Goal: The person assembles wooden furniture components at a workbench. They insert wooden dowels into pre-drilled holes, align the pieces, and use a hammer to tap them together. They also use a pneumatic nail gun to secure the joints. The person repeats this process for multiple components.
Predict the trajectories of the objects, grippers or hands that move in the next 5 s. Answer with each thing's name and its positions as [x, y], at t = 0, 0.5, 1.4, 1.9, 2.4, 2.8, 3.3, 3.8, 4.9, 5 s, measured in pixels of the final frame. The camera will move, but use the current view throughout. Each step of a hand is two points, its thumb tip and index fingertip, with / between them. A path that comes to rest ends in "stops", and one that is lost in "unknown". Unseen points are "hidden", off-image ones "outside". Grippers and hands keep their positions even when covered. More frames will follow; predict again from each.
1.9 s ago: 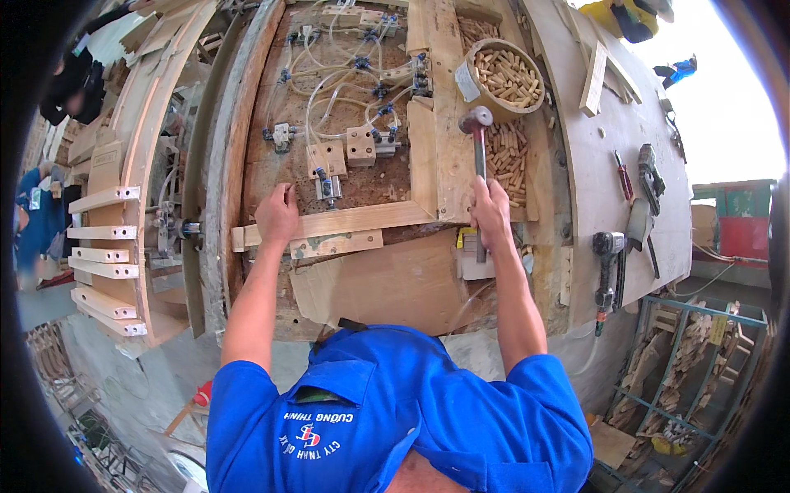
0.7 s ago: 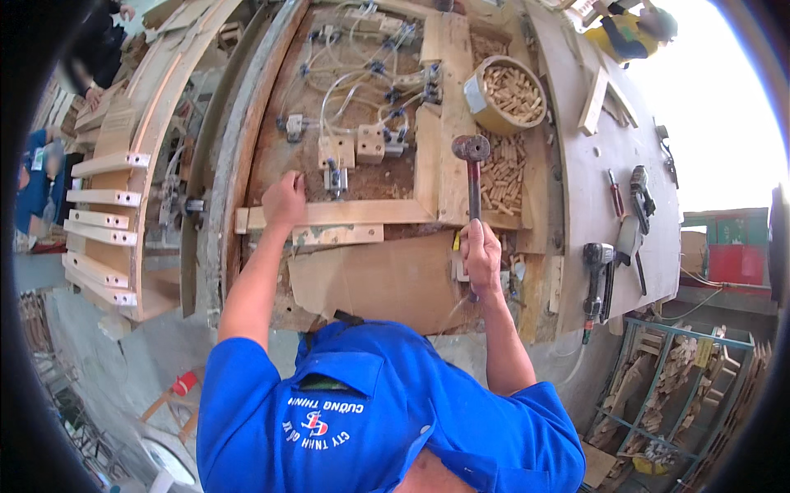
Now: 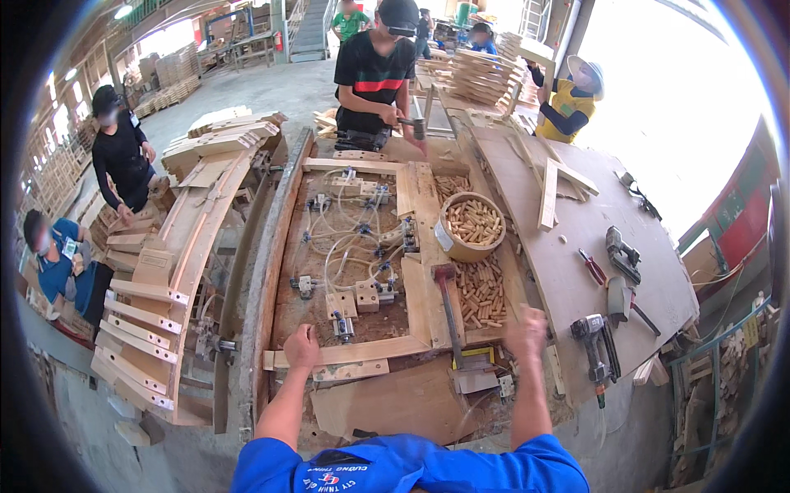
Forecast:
pneumatic nail gun with hose: [596, 348] [611, 350] [513, 353] [464, 348] [463, 349] [465, 349] [469, 351] [483, 352] [608, 344] [608, 344]
left hand: [315, 325]/[312, 326] [319, 343]/[317, 339] [453, 375]/[455, 367] [451, 365]/[448, 358] [448, 366]/[448, 359] [448, 366]/[449, 357] [447, 368]/[448, 362] [456, 370]/[456, 363] [313, 276]/[308, 281] [314, 275]/[309, 280]
right hand: [509, 321]/[520, 306] [591, 344]/[618, 325] [532, 334]/[521, 333] [468, 322]/[459, 326] [460, 324]/[453, 328] [456, 323]/[449, 326] [455, 327]/[449, 330] [468, 327]/[463, 326] [547, 381]/[550, 367] [533, 398]/[538, 388]

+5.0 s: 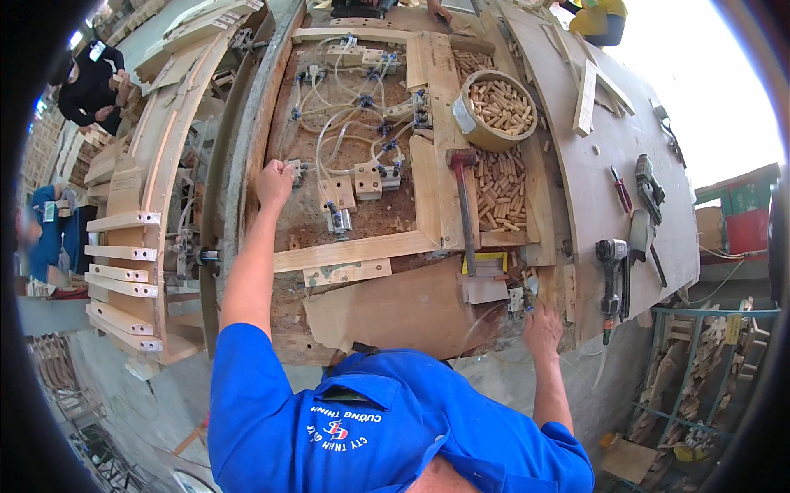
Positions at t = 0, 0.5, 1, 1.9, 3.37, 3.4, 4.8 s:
L-shaped wooden assembly: [393, 245] [394, 241] [392, 238] [294, 59] [598, 78] [597, 78] [593, 83]
left hand: [293, 161]/[286, 168] [312, 227]/[303, 234] [325, 224]/[311, 235] [429, 222]/[427, 277] [310, 259]/[315, 263] [309, 258]/[314, 262] [311, 288]/[318, 290]
right hand: [533, 315]/[539, 304] [521, 331]/[533, 322] [522, 334]/[542, 319] [379, 312]/[409, 271] [592, 110]/[600, 119] [591, 108]/[599, 116] [545, 152]/[553, 143]

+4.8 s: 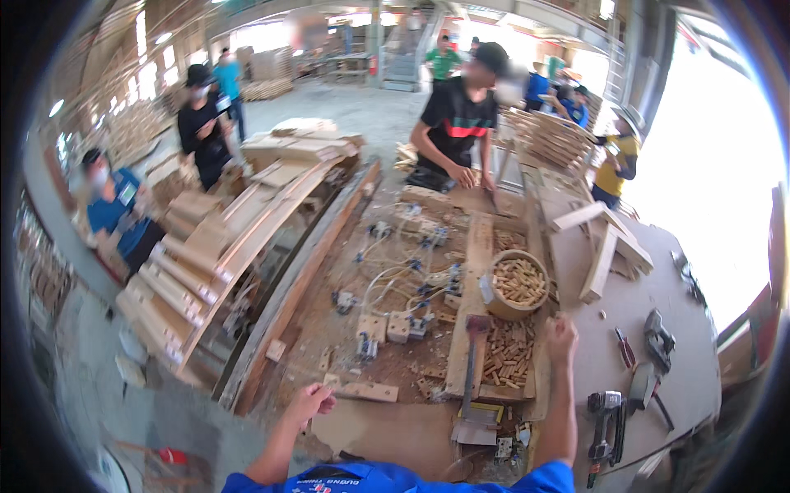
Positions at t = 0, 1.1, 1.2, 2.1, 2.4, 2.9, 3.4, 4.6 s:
long drilled wooden piece: [151, 325] [165, 334] [184, 342] [352, 425] [355, 428] [349, 427] stops
short drilled wooden piece: [160, 314] [168, 318] [189, 330] [361, 418] [361, 420] stops
wooden dowel: hidden hidden hidden hidden hidden [424, 434] [418, 434] [407, 440]
left hand: [329, 388]/[334, 393] [160, 329]/[171, 312] [174, 341]/[183, 321] [375, 435]/[384, 413] stops
right hand: [549, 321]/[559, 313] [369, 446]/[377, 435] [378, 454]/[386, 444] [499, 383]/[505, 374] [509, 352]/[511, 342] [432, 433]/[433, 430] [424, 436]/[423, 433] [512, 284]/[512, 281]

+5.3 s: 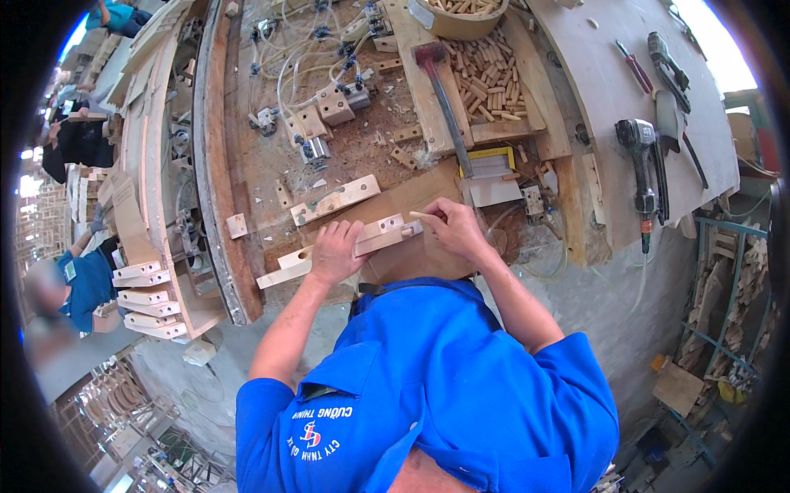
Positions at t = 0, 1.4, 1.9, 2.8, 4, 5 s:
red-headed hammer: [444, 105] [444, 105] [444, 105] [467, 224] [449, 270] [424, 287]
long drilled wooden piece: [339, 255] [334, 259] [336, 262] [318, 255] stops
short drilled wooden piece: [342, 242] [344, 244] [343, 247] [324, 239] stops
wooden dowel: [420, 216] [412, 225] [405, 228] [405, 228] [405, 228] hidden
left hand: [372, 254]/[361, 224] [369, 258]/[363, 226] [369, 263]/[364, 230] [355, 255]/[347, 224] [357, 248]/[345, 221] [358, 247]/[350, 219]
right hand: [424, 217]/[426, 216] [422, 230]/[425, 228] [425, 209]/[433, 212] [471, 181]/[458, 185] [464, 237]/[444, 243] [420, 246]/[423, 246]

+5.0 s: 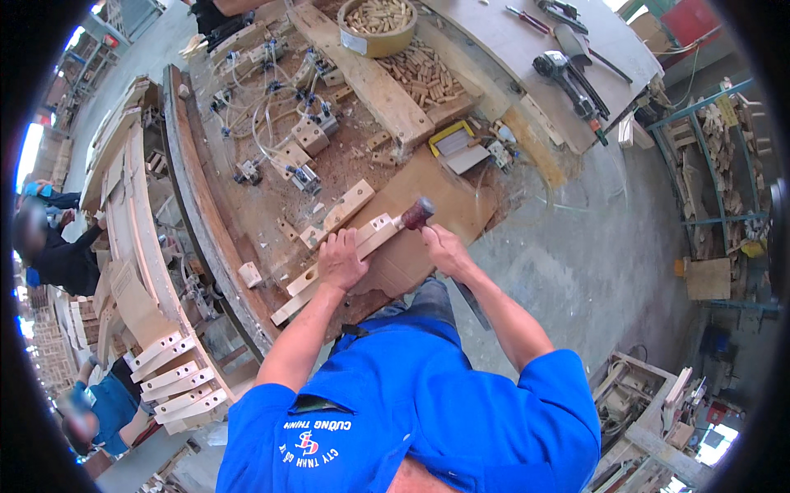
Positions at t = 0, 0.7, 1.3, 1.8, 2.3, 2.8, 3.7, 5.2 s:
red-headed hammer: [444, 255] [423, 130] [402, 94] [388, 78] stops
long drilled wooden piece: [337, 271] [335, 272] [338, 261] [367, 140] [351, 208] [324, 215] [286, 252] [332, 234]
short drilled wooden piece: [339, 254] [334, 258] [335, 252] [343, 156] [355, 131] [384, 108] [348, 157] [375, 137]
left hand: [371, 254]/[355, 228] [365, 261]/[349, 234] [375, 243]/[346, 227] [392, 173]/[336, 161] [357, 203]/[321, 176] [350, 204]/[307, 199] [320, 257]/[246, 229] [375, 221]/[339, 189]
right hand: [425, 222]/[428, 226] [392, 117]/[402, 113] [397, 109]/[401, 97] [359, 210]/[344, 162] [364, 200]/[345, 162] [381, 144]/[363, 103] [399, 187]/[350, 139] [427, 160]/[374, 108]

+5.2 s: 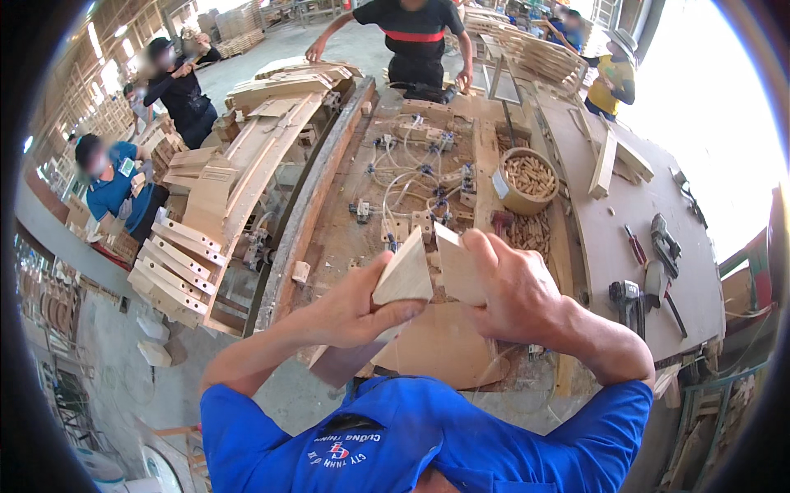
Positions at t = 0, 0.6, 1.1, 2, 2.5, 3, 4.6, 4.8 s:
long drilled wooden piece: [389, 296] [415, 231] [404, 287] [397, 267] [395, 272] stops
short drilled wooden piece: [459, 265] [487, 236] [479, 209] [466, 235] [466, 235] [466, 235] [463, 232] [469, 240]
left hand: [418, 309]/[413, 277] [433, 241]/[420, 197] [384, 310]/[380, 280] [367, 286]/[371, 266] [335, 289]/[351, 269] [336, 285]/[353, 268] [354, 232]/[351, 218] [361, 272]/[357, 268]
right hand: [474, 302]/[469, 250] [472, 248]/[495, 212] [458, 255]/[464, 258] [449, 316]/[454, 311] [472, 293]/[479, 286] [489, 260]/[512, 244] [457, 263]/[490, 230] [488, 276]/[510, 258]

